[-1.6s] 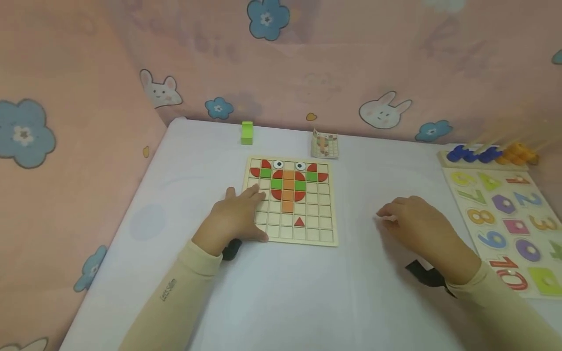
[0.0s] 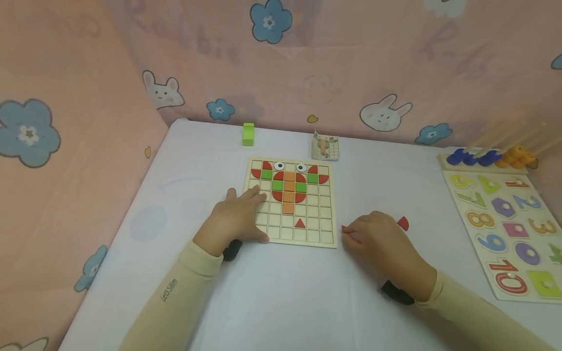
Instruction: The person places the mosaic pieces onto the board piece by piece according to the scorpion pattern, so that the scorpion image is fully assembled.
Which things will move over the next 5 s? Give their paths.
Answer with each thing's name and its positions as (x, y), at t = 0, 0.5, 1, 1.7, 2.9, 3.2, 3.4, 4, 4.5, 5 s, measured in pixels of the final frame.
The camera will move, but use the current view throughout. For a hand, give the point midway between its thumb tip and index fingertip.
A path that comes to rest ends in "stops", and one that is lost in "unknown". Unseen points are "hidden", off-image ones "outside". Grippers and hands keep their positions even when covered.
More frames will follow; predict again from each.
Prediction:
red triangle mosaic piece: (344, 229) (299, 231) stops
red quarter-circle mosaic piece: (404, 223) (404, 223) (404, 223) (404, 223) (371, 223) (362, 223) (359, 223) (357, 224) (326, 218) (287, 217)
right hand: (350, 234) (310, 235) (310, 236) (337, 223) (378, 227) (374, 229) (372, 227) (368, 227) (335, 224) (297, 221)

